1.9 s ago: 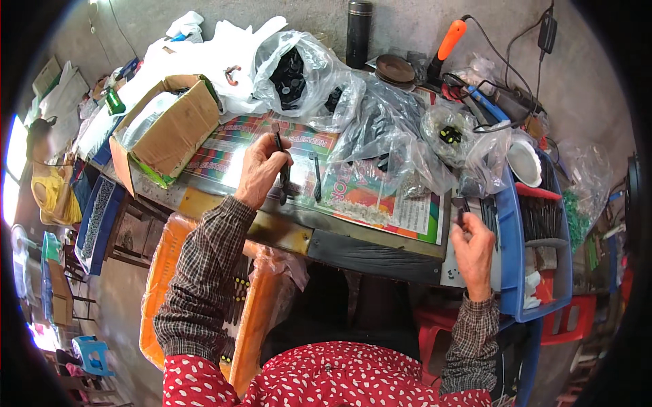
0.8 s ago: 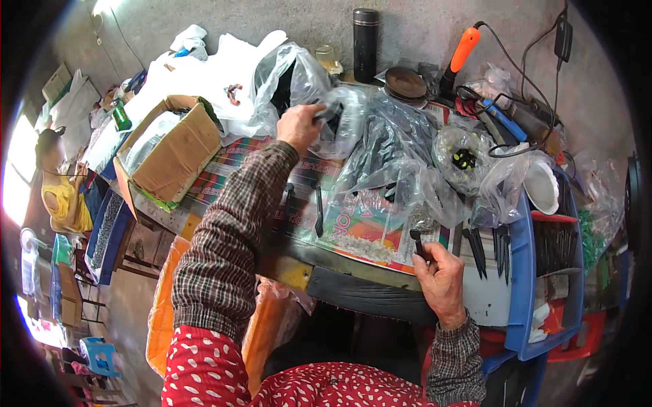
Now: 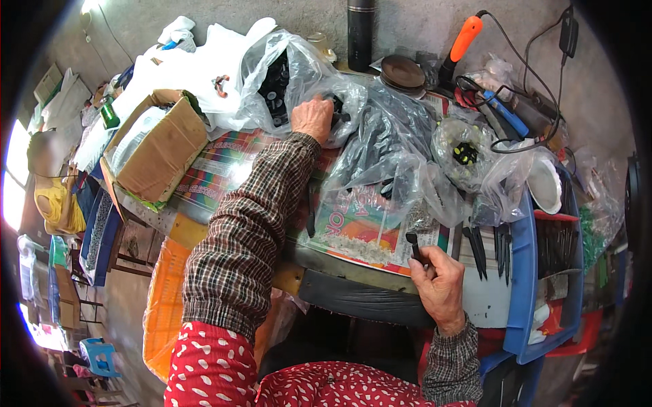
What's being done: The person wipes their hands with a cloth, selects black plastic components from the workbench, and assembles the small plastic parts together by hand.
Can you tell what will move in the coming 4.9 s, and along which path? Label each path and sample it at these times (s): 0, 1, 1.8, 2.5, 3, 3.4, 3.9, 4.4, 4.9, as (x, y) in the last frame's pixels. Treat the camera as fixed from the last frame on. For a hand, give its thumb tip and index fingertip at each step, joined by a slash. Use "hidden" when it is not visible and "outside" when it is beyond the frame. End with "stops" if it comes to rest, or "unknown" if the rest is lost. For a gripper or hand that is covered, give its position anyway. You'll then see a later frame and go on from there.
black plastic compass leg: (416, 247) (413, 249) (423, 246) (364, 313) (344, 329) (340, 332) stops
black plastic compass leg: hidden hidden (286, 162) (287, 303) (286, 315) (292, 315) (299, 317) (303, 315) (302, 313)
small black plastic disc: hidden (330, 100) (323, 170) (334, 310) (331, 321) (336, 323) hidden hidden hidden
left hand: (323, 110)/(323, 111) (323, 116)/(322, 107) (322, 170)/(323, 159) (328, 313)/(337, 299) (324, 323)/(328, 318) (329, 325)/(331, 317) (332, 324)/(335, 316) (333, 322)/(337, 316) (331, 322)/(335, 310)
right hand: (412, 263)/(419, 254) (411, 264)/(417, 257) (419, 260)/(426, 253) (361, 334)/(361, 314) (343, 348)/(345, 331) (336, 349)/(338, 333) (337, 350)/(339, 334) (337, 351)/(337, 335) (334, 351)/(334, 338)

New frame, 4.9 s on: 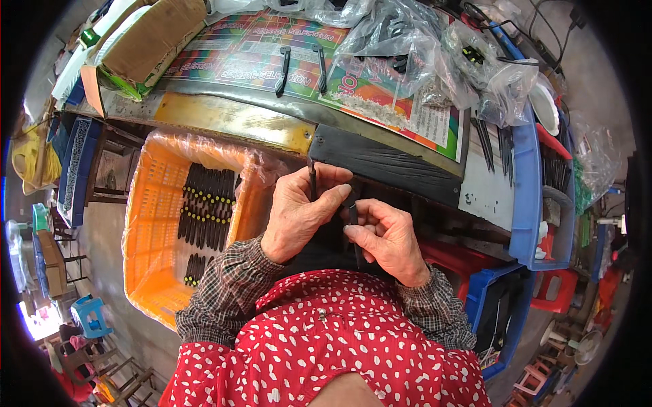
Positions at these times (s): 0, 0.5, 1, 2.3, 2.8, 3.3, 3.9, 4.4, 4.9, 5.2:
black plastic compass leg: (352, 212) (358, 210) (358, 211) (352, 212) (353, 211) (361, 217) (372, 195) (367, 185) (367, 182) (363, 180)
black plastic compass leg: (312, 180) (327, 185) (340, 211) (346, 211) (349, 210) (357, 219) (369, 197) (364, 186) (364, 183) (360, 182)
left hand: (346, 190)/(349, 177) (322, 200)/(332, 198) (333, 220)/(336, 214) (346, 221)/(346, 222) (349, 224)/(349, 224) (358, 230)/(357, 222) (369, 206)/(369, 205) (366, 196)/(368, 194) (364, 191)/(363, 191) (359, 190)/(357, 190)
right hand: (348, 231)/(346, 216) (351, 231)/(349, 204) (351, 233)/(352, 199) (343, 239)/(347, 197) (350, 228)/(350, 201) (363, 216)/(365, 216) (378, 194)/(378, 194) (372, 184)/(375, 182) (411, 157)/(410, 153) (442, 107)/(440, 105)

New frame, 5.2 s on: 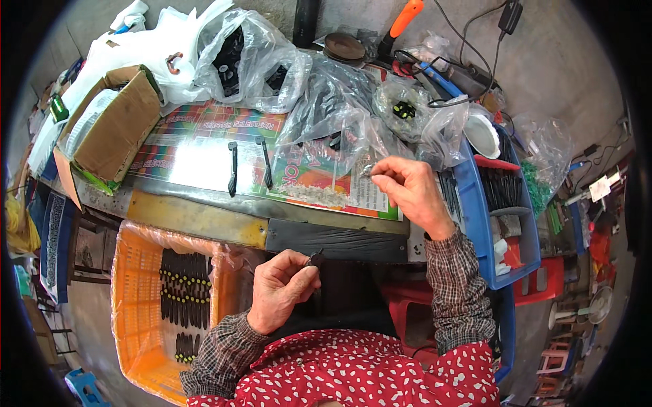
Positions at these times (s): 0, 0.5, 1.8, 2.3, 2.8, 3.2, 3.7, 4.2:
black plastic compass leg: (315, 260) (288, 256) (245, 245) (242, 249) (237, 253) (253, 269) (290, 300) (302, 303)
black plastic compass leg: (313, 263) (286, 257) (243, 247) (241, 251) (236, 255) (252, 270) (288, 301) (301, 304)
black round-headed compass handle: hidden hidden hidden hidden (228, 66) (260, 210) (304, 284) (316, 289)
left hand: (312, 270)/(312, 270) (286, 265)/(286, 265) (241, 255)/(244, 256) (239, 258)/(242, 258) (236, 263)/(238, 263) (251, 277)/(254, 275) (286, 307)/(293, 303) (298, 310)/(305, 309)
right hand: (375, 179)/(373, 176) (314, 128)/(314, 124) (235, 78)/(235, 76) (229, 70)/(231, 66) (228, 72)/(226, 62) (263, 210)/(260, 195) (309, 278)/(304, 272) (319, 282)/(315, 276)

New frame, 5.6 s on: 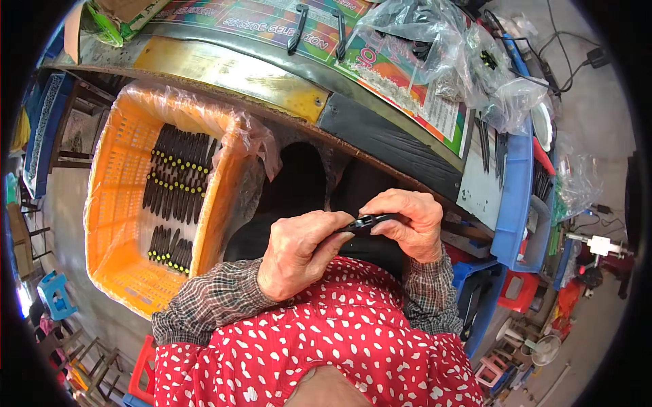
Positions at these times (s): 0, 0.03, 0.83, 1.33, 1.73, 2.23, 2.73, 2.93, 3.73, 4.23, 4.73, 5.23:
black round-headed compass handle: (371, 220) (371, 220) (361, 219) (350, 225) (349, 227) (353, 218) (362, 197) (360, 189) (362, 176) (360, 183) stops
left hand: (345, 236)/(349, 221) (345, 237)/(349, 221) (346, 235)/(344, 231) (341, 234)/(340, 241) (340, 234)/(340, 239) (346, 226)/(347, 228) (353, 208)/(353, 208) (352, 200)/(353, 199) (354, 188)/(352, 190) (353, 194)/(352, 194) (352, 197)/(351, 197) (352, 200)/(351, 199)
right hand: (369, 230)/(366, 208) (368, 231)/(366, 209) (363, 215)/(358, 203) (352, 211)/(347, 217) (351, 212)/(345, 218) (355, 207)/(351, 206) (435, 148)/(438, 136) (447, 108)/(450, 100) (471, 87)/(468, 80) (458, 85)/(453, 79) (453, 78)/(453, 76) (463, 80)/(463, 77)

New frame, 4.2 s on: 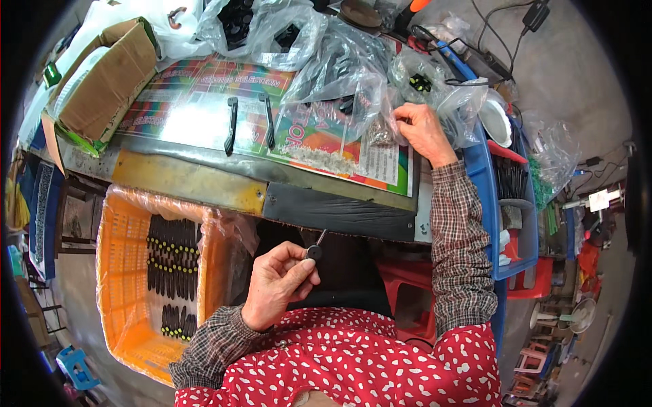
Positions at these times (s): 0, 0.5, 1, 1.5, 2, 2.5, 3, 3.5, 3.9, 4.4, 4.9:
black round-headed compass handle: (315, 250) (316, 252) (316, 255) (313, 250) (312, 257) (310, 255) (312, 259) (310, 257) (308, 262) (327, 270) (320, 267)
small metal pin: hidden hidden hidden (339, 242) (314, 264) (311, 265) (314, 265) (318, 267) (322, 269) (326, 272) (319, 269)
left hand: (310, 262)/(310, 261) (311, 264)/(311, 264) (310, 267)/(310, 266) (307, 263)/(308, 264) (306, 272)/(309, 270) (305, 273)/(305, 267) (308, 275)/(309, 273) (308, 275)/(308, 273) (307, 277)/(306, 276) (319, 280)/(322, 280) (314, 279)/(314, 278)
right hand: (396, 123)/(392, 116) (391, 116)/(391, 113) (400, 116)/(400, 112) (351, 239)/(351, 232) (320, 269)/(321, 261) (316, 268)/(318, 261) (311, 271)/(311, 247) (310, 265)/(310, 259) (310, 268)/(315, 263) (330, 256)/(325, 257) (325, 258)/(320, 255)

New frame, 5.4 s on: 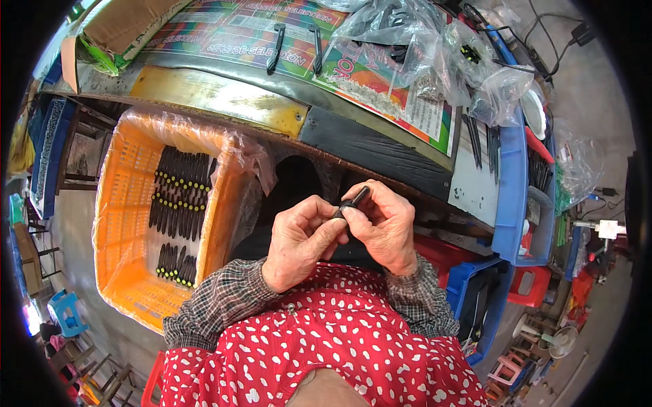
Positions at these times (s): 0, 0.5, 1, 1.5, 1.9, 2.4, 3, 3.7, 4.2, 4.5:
black round-headed compass handle: (348, 206) (344, 202) (363, 199) (366, 185) (358, 175) (354, 173) (349, 176) (355, 191) (353, 196) (351, 199)
small black and yellow cap: hidden hidden hidden hidden hidden hidden (465, 85) (375, 198) (361, 204) (356, 207)
left hand: (341, 221)/(339, 220) (339, 217)/(337, 217) (351, 220)/(350, 190) (349, 201)/(362, 178) (343, 193)/(351, 172) (340, 189)/(349, 169) (337, 190)/(344, 179) (340, 205)/(348, 193) (340, 211)/(350, 197) (339, 215)/(348, 201)
right hand: (346, 210)/(347, 200) (342, 208)/(343, 201) (362, 194)/(364, 189) (468, 104)/(468, 103) (470, 57)/(474, 58) (468, 59)/(470, 60) (467, 90)/(469, 89) (379, 200)/(377, 187) (366, 208)/(365, 194) (361, 209)/(362, 198)

